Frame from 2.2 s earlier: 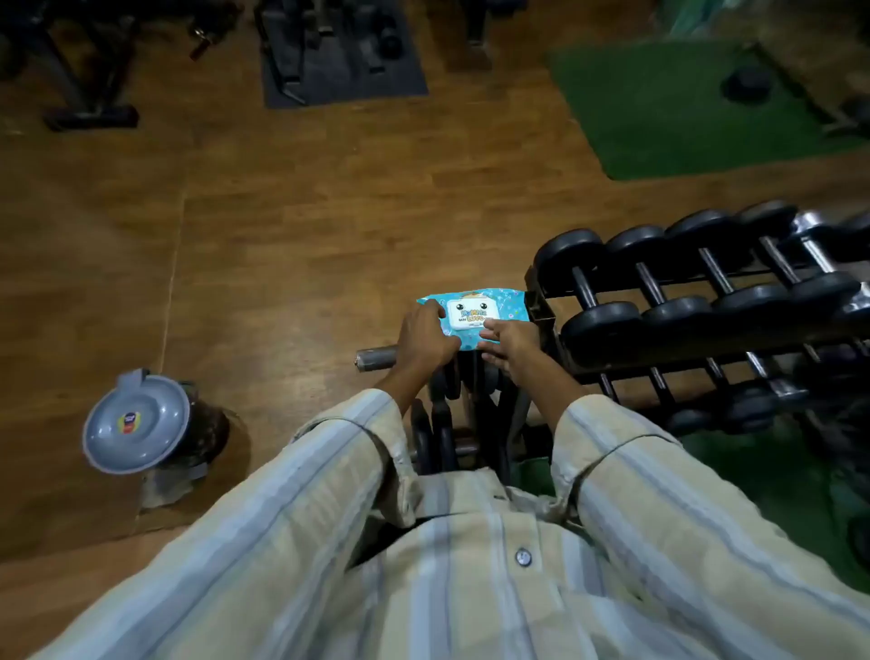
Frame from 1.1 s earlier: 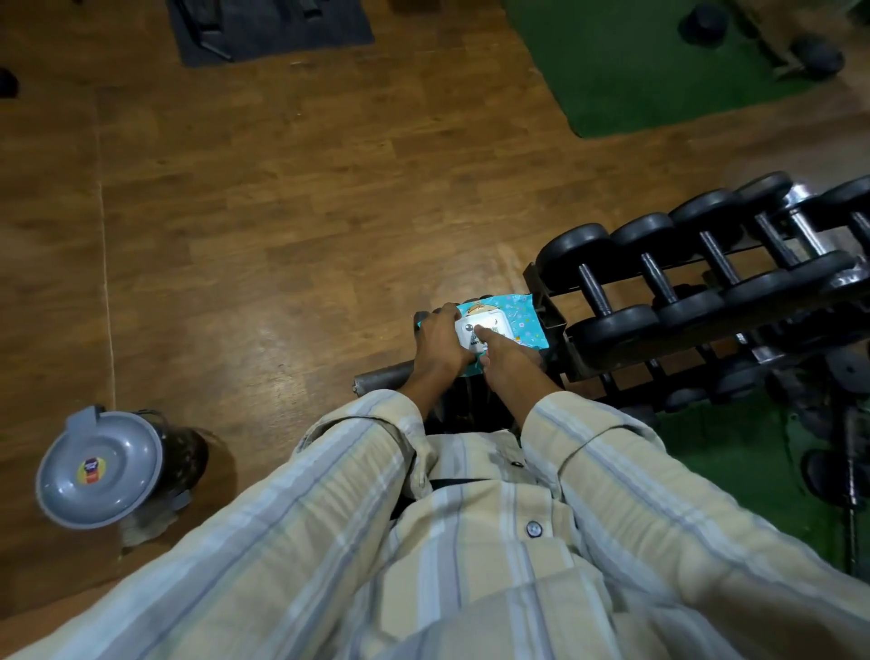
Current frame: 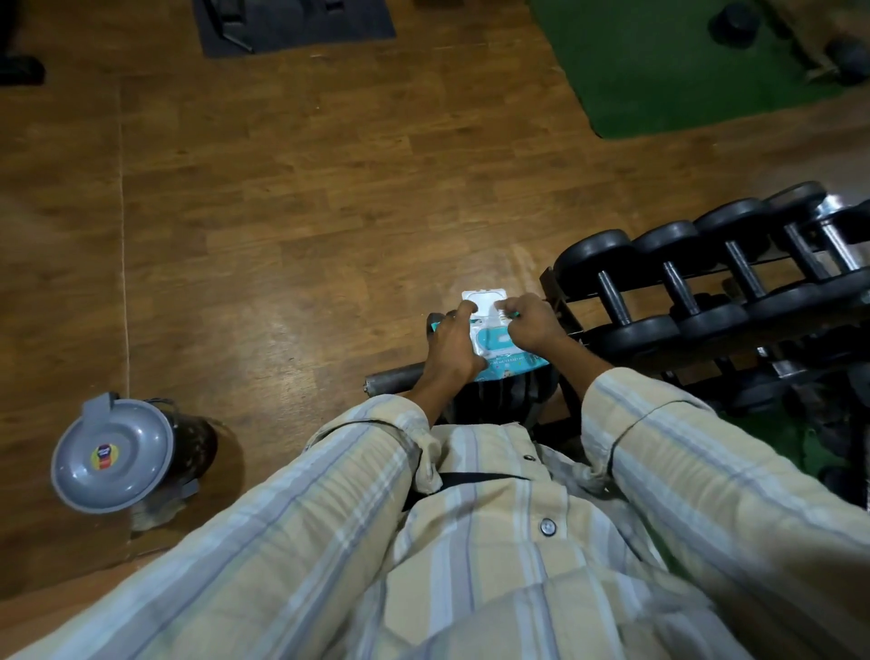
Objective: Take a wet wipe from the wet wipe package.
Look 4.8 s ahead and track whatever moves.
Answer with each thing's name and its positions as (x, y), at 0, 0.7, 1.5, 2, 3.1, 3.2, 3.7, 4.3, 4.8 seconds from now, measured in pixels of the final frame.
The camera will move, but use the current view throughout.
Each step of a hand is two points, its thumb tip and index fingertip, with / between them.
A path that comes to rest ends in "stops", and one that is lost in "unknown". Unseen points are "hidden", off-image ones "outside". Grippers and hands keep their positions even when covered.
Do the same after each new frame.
white wet wipe: hidden hidden hidden hidden hidden hidden (503, 334) (511, 325) (524, 307)
right hand: (518, 326)/(501, 312) (508, 337)/(508, 339) (541, 357)/(541, 354) (515, 348)/(517, 337) (499, 340)/(500, 336) (503, 338)/(502, 335) (510, 332)/(507, 326) (521, 308)/(521, 306) (548, 280)/(554, 284)

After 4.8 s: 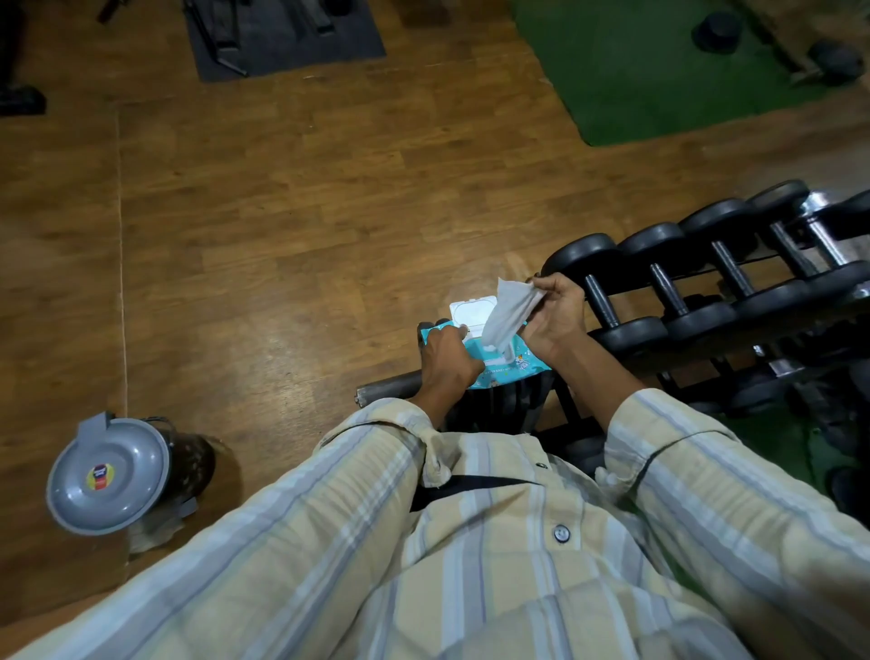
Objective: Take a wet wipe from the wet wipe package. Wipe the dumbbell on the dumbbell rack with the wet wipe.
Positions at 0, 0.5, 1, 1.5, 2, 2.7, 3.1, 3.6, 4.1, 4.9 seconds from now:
white wet wipe: (508, 313) (509, 325) (529, 359) (618, 408) (686, 436) (691, 353) (661, 302) (637, 281) (619, 313) (617, 308)
left hand: (477, 364)/(463, 331) (465, 357)/(480, 331) (510, 351)/(508, 350) (594, 391)/(592, 394) (663, 445)/(664, 426) (643, 351)/(673, 347) (609, 315)/(620, 307) (602, 327)/(592, 327) (593, 341)/(579, 346) (594, 341)/(584, 343)
right hand: (530, 285)/(536, 289) (530, 299)/(521, 301) (530, 368)/(532, 341) (629, 422)/(627, 401) (692, 446)/(694, 425) (724, 354)/(703, 346) (661, 299)/(668, 286) (643, 277)/(639, 279) (641, 315)/(625, 322) (653, 308)/(615, 320)

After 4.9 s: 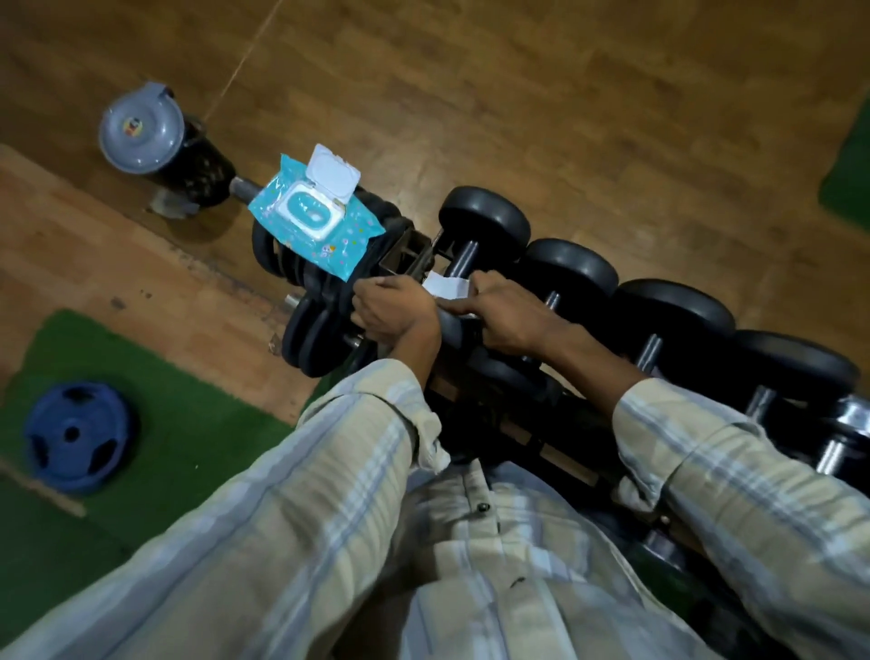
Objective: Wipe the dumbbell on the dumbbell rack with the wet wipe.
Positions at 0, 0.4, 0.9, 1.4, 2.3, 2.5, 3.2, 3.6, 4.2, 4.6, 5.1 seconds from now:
white wet wipe: (446, 286) (456, 305) (435, 283) (436, 283) (467, 282) (466, 257) (465, 271) (465, 268) (467, 243) stops
right hand: (487, 322)/(432, 293) (480, 335)/(464, 313) (455, 310)/(463, 297) (467, 319)/(467, 307) (468, 322)/(465, 301) (480, 295)/(500, 283) (474, 324)/(464, 273) (490, 324)/(468, 268) (492, 292)/(460, 237) (469, 278)/(453, 258) (496, 290)/(453, 237)

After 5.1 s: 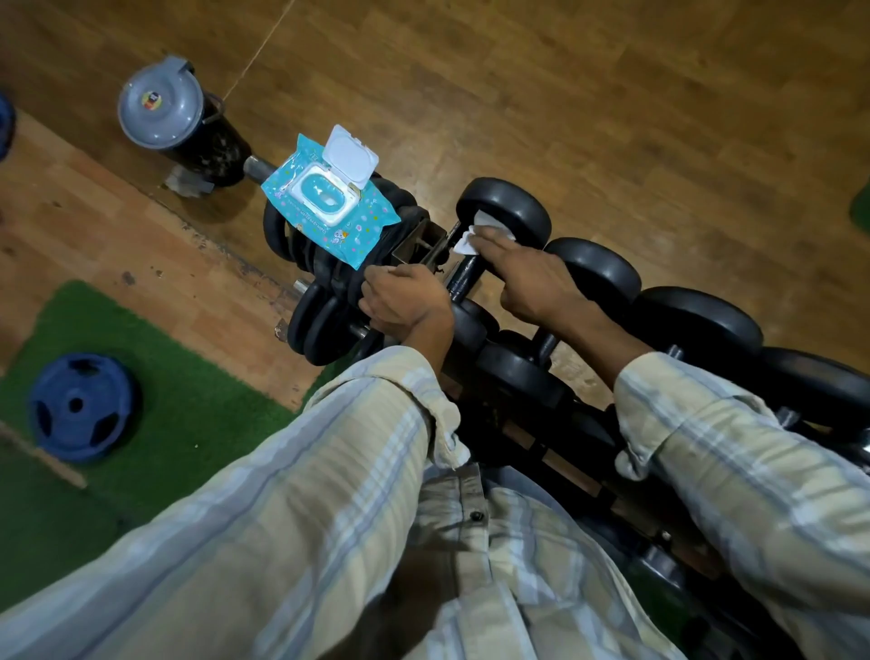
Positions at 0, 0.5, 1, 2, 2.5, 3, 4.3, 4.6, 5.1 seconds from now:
white wet wipe: (481, 234) (478, 255) (490, 245) (473, 303) (487, 298) (505, 354) (586, 371) (574, 329) (544, 347)
left hand: (393, 270)/(390, 271) (393, 271)/(391, 270) (394, 270)/(392, 270) (397, 273)/(396, 273) (417, 296)/(413, 296) (448, 354)/(453, 363) (546, 370)/(552, 380) (484, 365)/(493, 361) (471, 354)/(457, 360)
right hand: (513, 288)/(471, 230) (508, 316)/(473, 257) (469, 277)/(466, 249) (473, 300)/(480, 294) (486, 297)/(496, 292) (512, 369)/(520, 341) (590, 374)/(592, 359) (585, 329)/(580, 318) (584, 379)/(533, 358)

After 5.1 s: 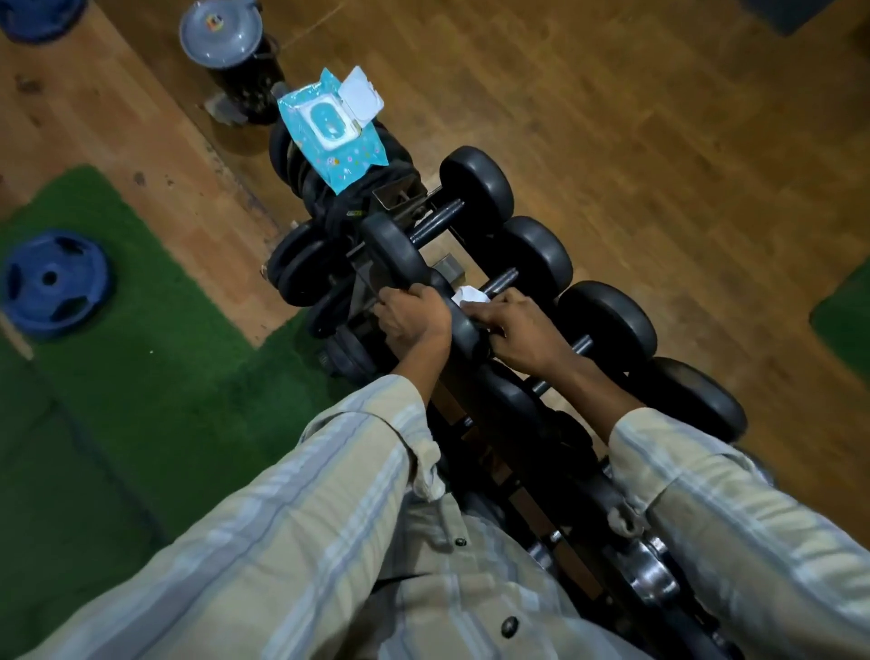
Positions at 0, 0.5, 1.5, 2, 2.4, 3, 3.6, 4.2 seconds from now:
white wet wipe: (470, 297) (472, 297) (474, 297) (472, 302) (471, 281) (504, 285) (479, 307) (504, 272)
right hand: (496, 332)/(460, 306) (481, 324)/(463, 314) (490, 349)/(467, 313) (491, 320)/(492, 313) (498, 297)/(484, 285) (499, 313)/(503, 296) (509, 357)/(486, 310) (511, 327)/(507, 259)

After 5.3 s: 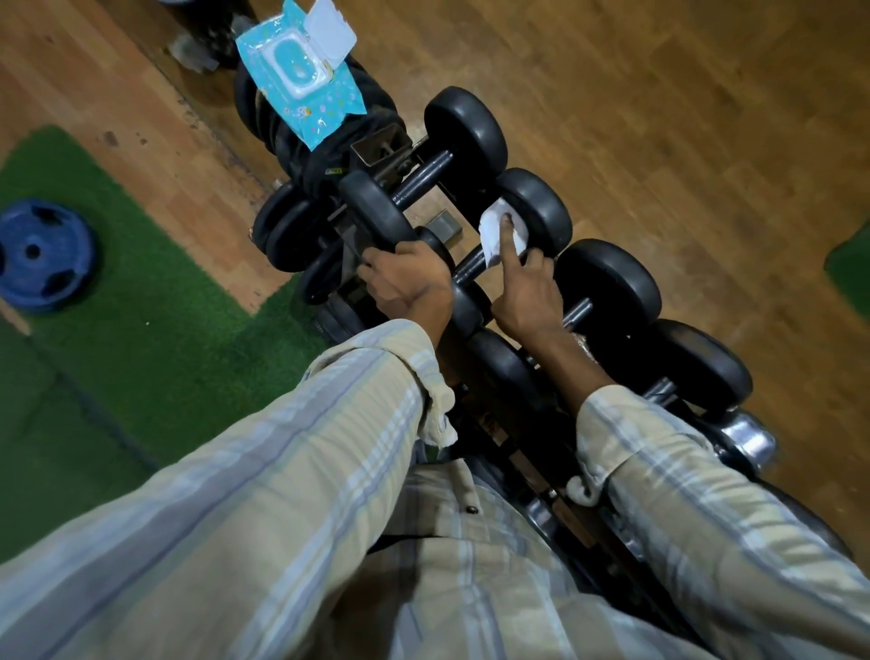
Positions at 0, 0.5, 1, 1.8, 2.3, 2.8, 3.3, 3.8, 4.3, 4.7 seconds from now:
white wet wipe: (500, 229) (504, 243) (468, 238) (490, 277) (549, 305) (582, 351) (536, 361) (549, 345) (561, 330) (579, 308)
left hand: (395, 249)/(376, 254) (396, 250)/(379, 254) (397, 251)/(378, 252) (398, 250)/(383, 255) (403, 262)/(384, 267) (506, 359)/(492, 347) (552, 430)/(489, 335) (551, 415)/(487, 330) (550, 412)/(478, 336) unknown
right hand: (505, 302)/(510, 217) (491, 273)/(487, 254) (486, 272)/(479, 261) (492, 286)/(495, 286) (547, 314)/(553, 308) (586, 355)/(590, 350) (576, 403)/(536, 378) (550, 382)/(535, 366) (592, 379)/(546, 331) (598, 367)/(582, 309)

